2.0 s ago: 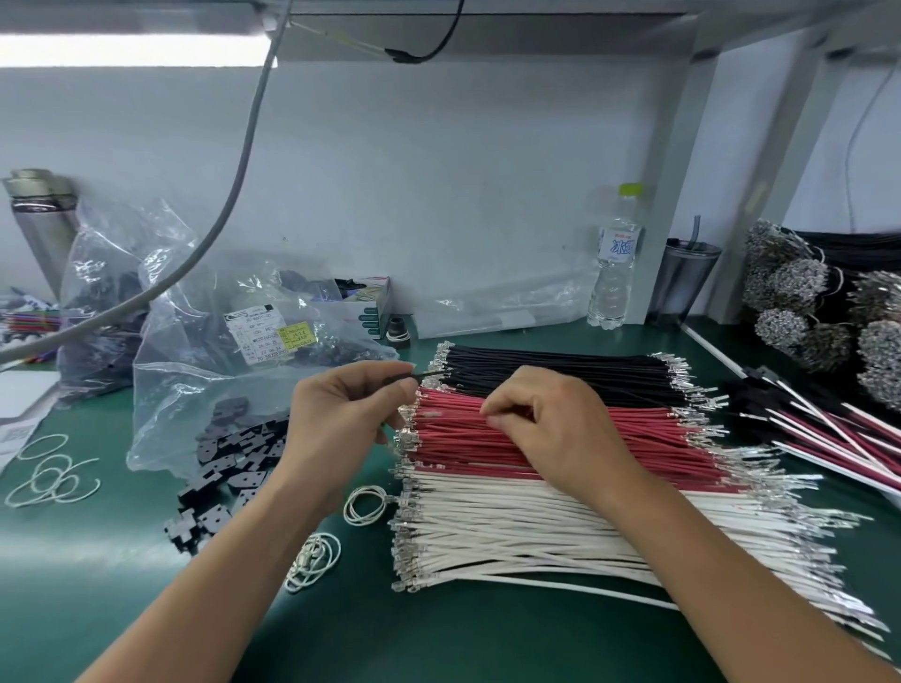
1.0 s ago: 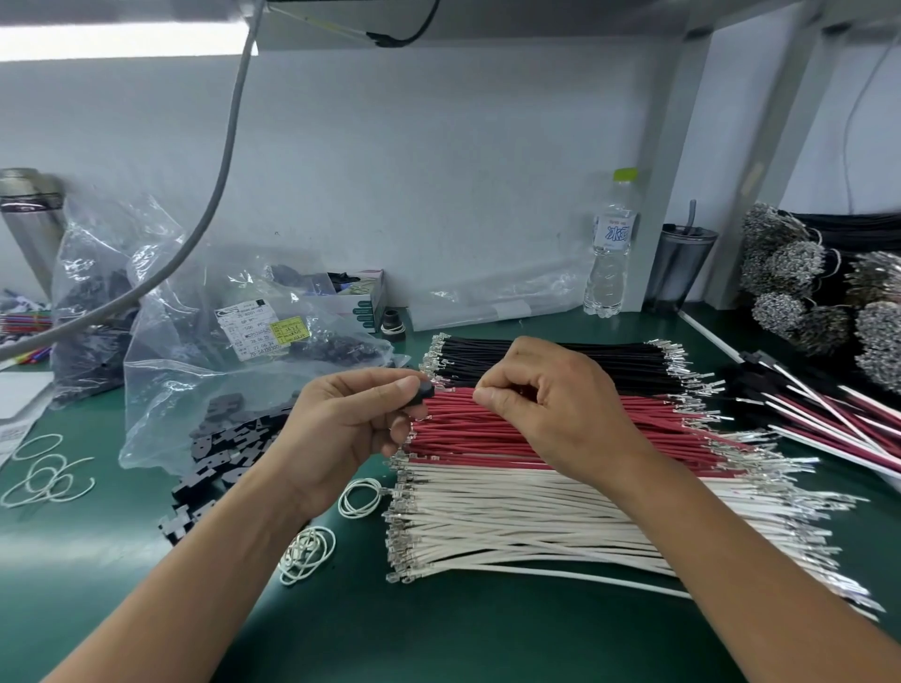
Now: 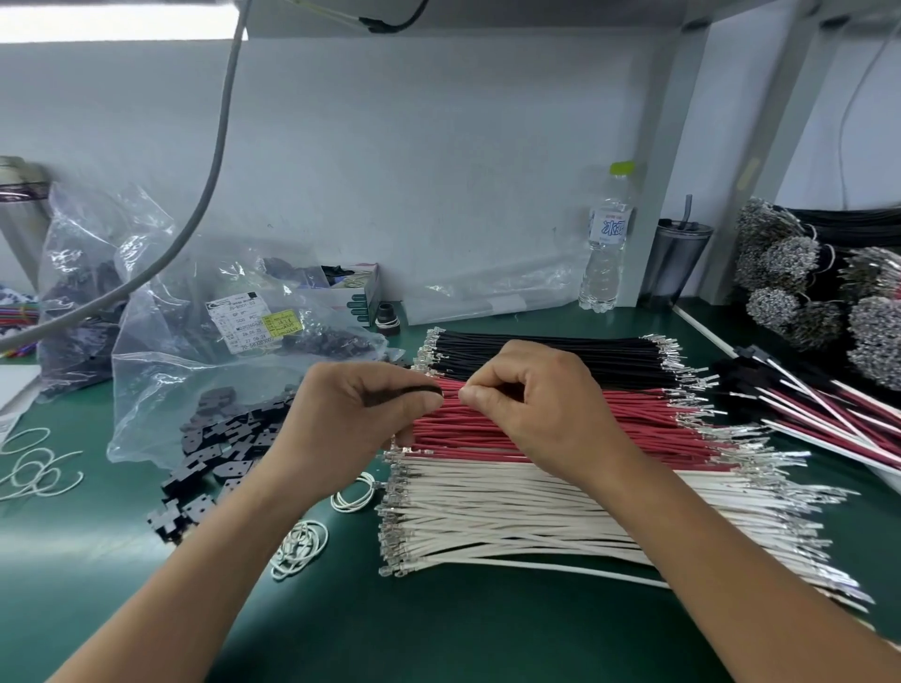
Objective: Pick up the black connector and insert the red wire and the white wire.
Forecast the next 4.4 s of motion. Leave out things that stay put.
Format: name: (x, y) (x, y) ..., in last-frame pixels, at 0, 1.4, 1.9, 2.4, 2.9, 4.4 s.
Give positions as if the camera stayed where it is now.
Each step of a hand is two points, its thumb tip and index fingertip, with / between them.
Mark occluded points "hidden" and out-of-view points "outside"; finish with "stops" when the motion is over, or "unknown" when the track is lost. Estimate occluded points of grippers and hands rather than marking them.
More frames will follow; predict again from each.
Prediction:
black connector: (427, 393) (402, 388) (406, 384) (406, 385) (409, 406) hidden
red wire: (452, 394) (576, 386) (447, 384) (449, 383) (614, 410) hidden
white wire: hidden (442, 429) (453, 392) (452, 393) (442, 402) hidden
left hand: (436, 401)/(440, 381) (417, 405)/(418, 384) (421, 403)/(424, 379) (422, 407)/(426, 380) (439, 420)/(443, 404) unknown
right hand: (460, 388)/(466, 401) (463, 424)/(457, 434) (472, 391)/(466, 397) (473, 388)/(468, 397) (461, 394)/(461, 401) unknown

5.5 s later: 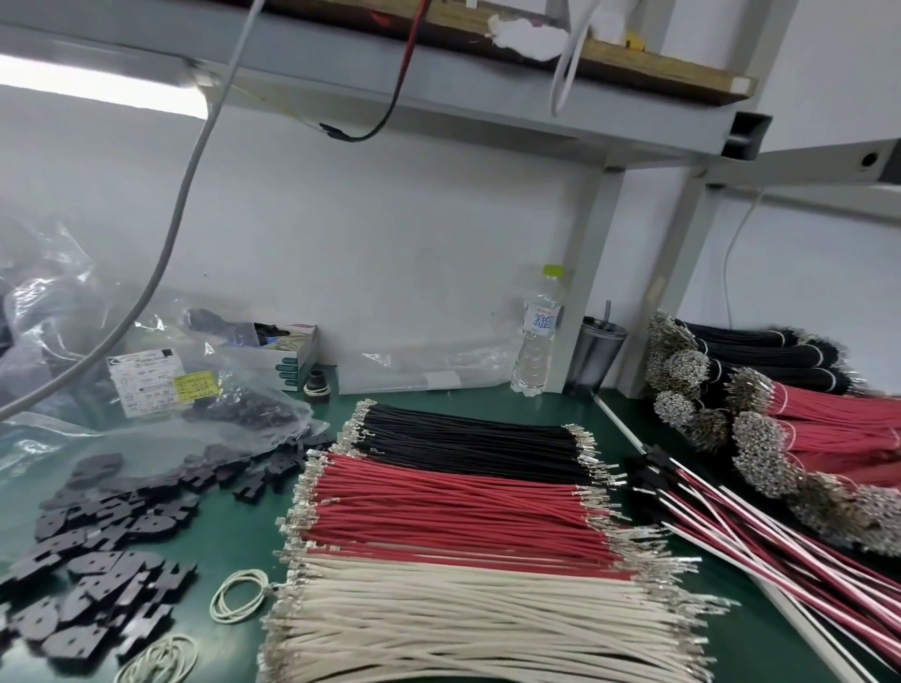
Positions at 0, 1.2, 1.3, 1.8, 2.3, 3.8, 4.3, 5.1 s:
black connector: hidden hidden hidden (258, 482) (262, 434) (343, 488) (345, 485) (313, 441)
black wire: hidden hidden hidden hidden hidden (393, 486) (377, 485) (535, 497)

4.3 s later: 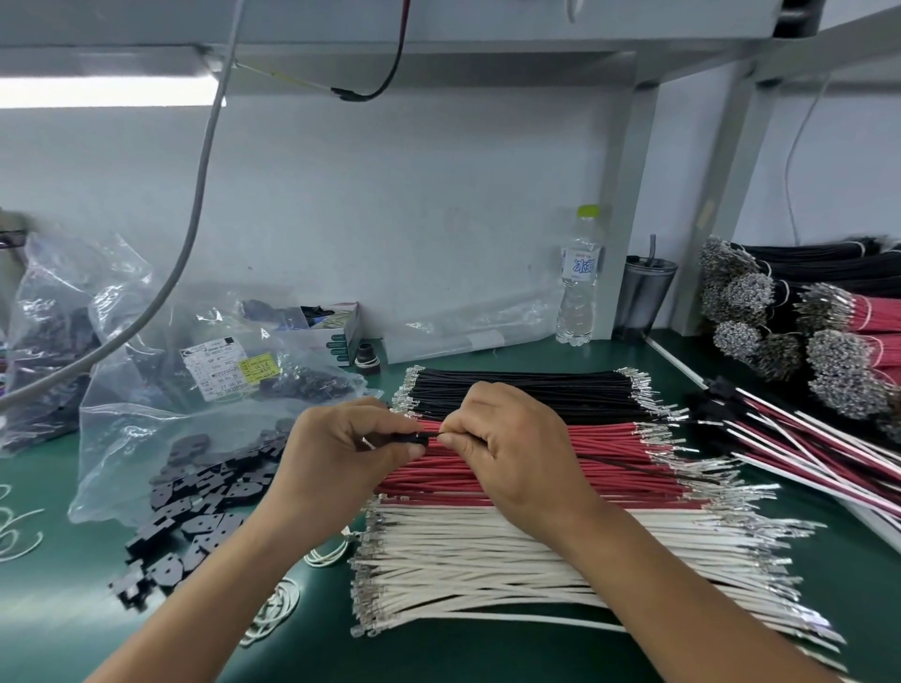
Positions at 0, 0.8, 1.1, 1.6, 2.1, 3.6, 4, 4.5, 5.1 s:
black connector: (405, 439) (370, 403) (363, 400) (378, 409) (391, 415) (396, 424) stops
black wire: (435, 437) (592, 436) (595, 434) (432, 412) (432, 411) (427, 439) (462, 445) (505, 452) (448, 441)
red wire: hidden hidden hidden (434, 418) (434, 422) (429, 432) (434, 435) (518, 441) (446, 432)
left hand: (424, 450)/(430, 423) (384, 407)/(380, 391) (381, 400)/(376, 387) (369, 403)/(381, 392) (383, 412)/(399, 407) (413, 442)/(415, 407) (418, 437)/(422, 426) (415, 439)/(415, 428) (409, 449)/(417, 429)
right hand: (436, 431)/(444, 438) (433, 441)/(419, 442) (450, 428)/(418, 422) (463, 422)/(446, 415) (455, 418)/(447, 412) (437, 435)/(441, 439) (439, 438)/(443, 444) (406, 555)/(416, 547) (459, 423)/(456, 437)

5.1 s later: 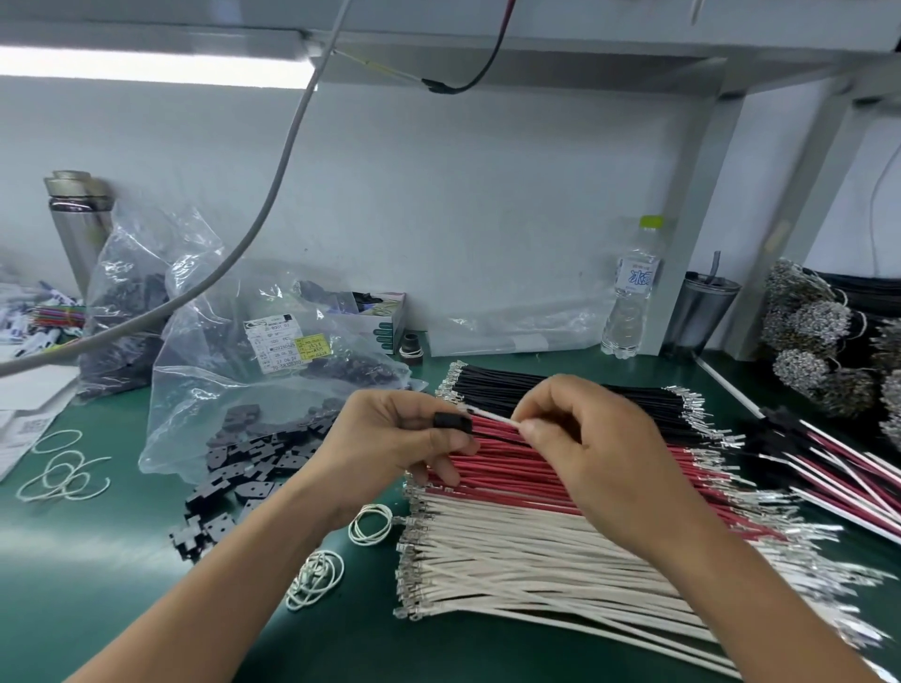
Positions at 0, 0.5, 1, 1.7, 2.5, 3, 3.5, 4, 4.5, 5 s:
black connector: (450, 423) (449, 420) (449, 437) (457, 443) (414, 385) hidden hidden hidden hidden hidden
black wire: (500, 439) (493, 436) hidden hidden (497, 412) hidden hidden hidden hidden hidden
red wire: (498, 430) (493, 430) hidden hidden (497, 403) hidden hidden hidden hidden hidden
white wire: (494, 417) (493, 425) (491, 446) (487, 447) (525, 411) hidden hidden hidden hidden hidden
black connector: hidden hidden hidden hidden hidden hidden hidden hidden (395, 406) (431, 417)
black wire: hidden hidden hidden hidden hidden hidden hidden hidden (507, 402) (492, 417)
left hand: (460, 443)/(469, 423) (461, 442)/(468, 420) (469, 454)/(472, 441) (476, 462)/(476, 460) (432, 401)/(440, 394) (321, 447)/(309, 442) (304, 436)/(300, 438) (338, 481)/(357, 479) (406, 417)/(415, 410) (457, 431)/(458, 406)
right hand: (518, 422)/(515, 435) (517, 436)/(520, 444) (510, 450)/(513, 455) (502, 445)/(506, 451) (522, 423)/(524, 393) unknown

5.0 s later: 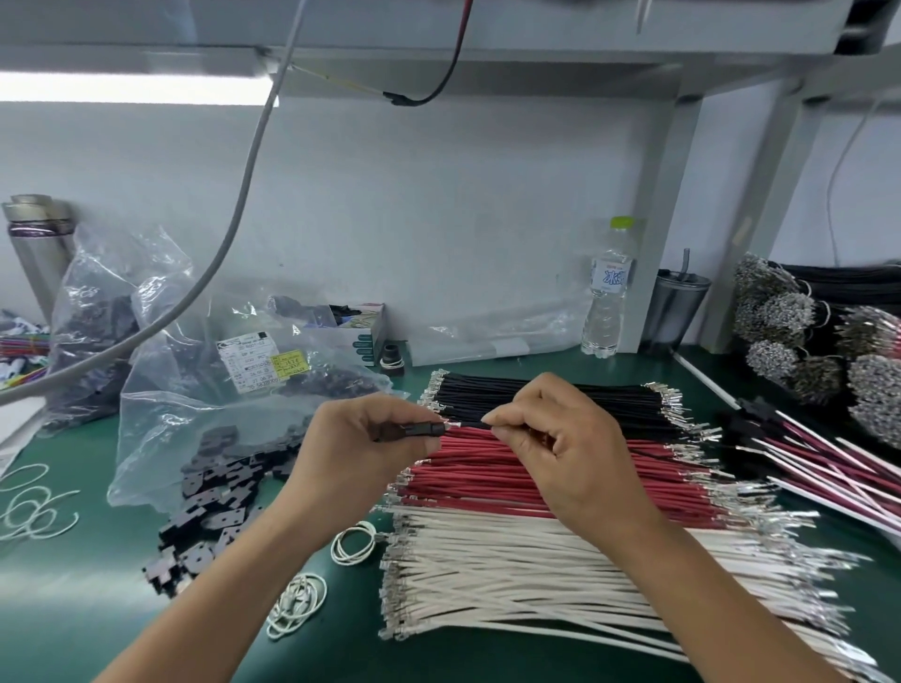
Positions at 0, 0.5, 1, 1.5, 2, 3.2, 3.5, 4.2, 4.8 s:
black connector: (410, 430) (415, 434) (423, 445) (424, 446) (402, 410) (429, 416) (429, 422) (437, 439) (432, 437)
black wire: (472, 425) (477, 429) (467, 441) (461, 444) (457, 410) hidden hidden hidden hidden
red wire: hidden hidden hidden hidden hidden (469, 420) (470, 426) (473, 439) (466, 439)
left hand: (437, 442)/(437, 416) (440, 449)/(444, 423) (449, 457)/(455, 433) (447, 457)/(456, 436) (421, 417)/(418, 393) (416, 420)/(433, 414) (419, 421)/(433, 415) (431, 438)/(443, 431) (450, 453)/(458, 424)
right hand: (495, 428)/(485, 422) (498, 427)/(485, 423) (484, 440)/(471, 440) (466, 439)/(470, 441) (455, 456)/(448, 442) (492, 419)/(489, 431) (490, 424)/(492, 439) (487, 437)/(506, 454) (475, 432)/(488, 449)

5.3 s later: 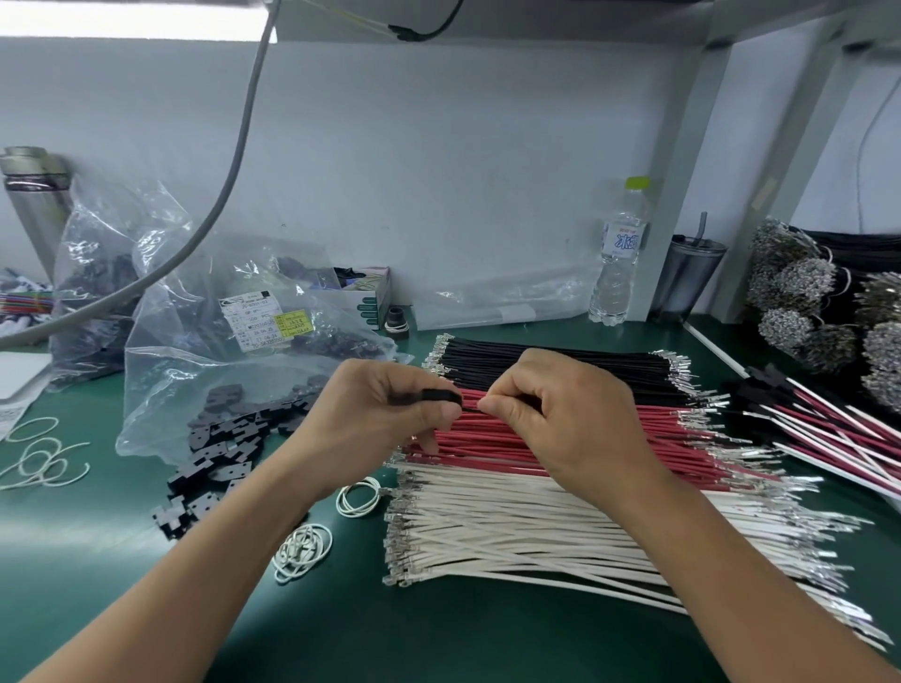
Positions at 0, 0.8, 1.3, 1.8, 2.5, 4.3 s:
black connector: (439, 397) (415, 392) (420, 390) (423, 394) (427, 407) hidden
white wire: hidden (461, 421) (469, 399) (466, 402) (458, 409) hidden
left hand: (455, 409)/(460, 398) (432, 406)/(435, 386) (436, 409)/(442, 385) (440, 410)/(446, 386) (451, 422)/(459, 409) (320, 403)/(305, 411)
right hand: (479, 397)/(492, 407) (489, 418)/(481, 426) (488, 400)/(494, 408) (486, 399)/(490, 409) (477, 405)/(487, 416) (693, 374)/(688, 378)

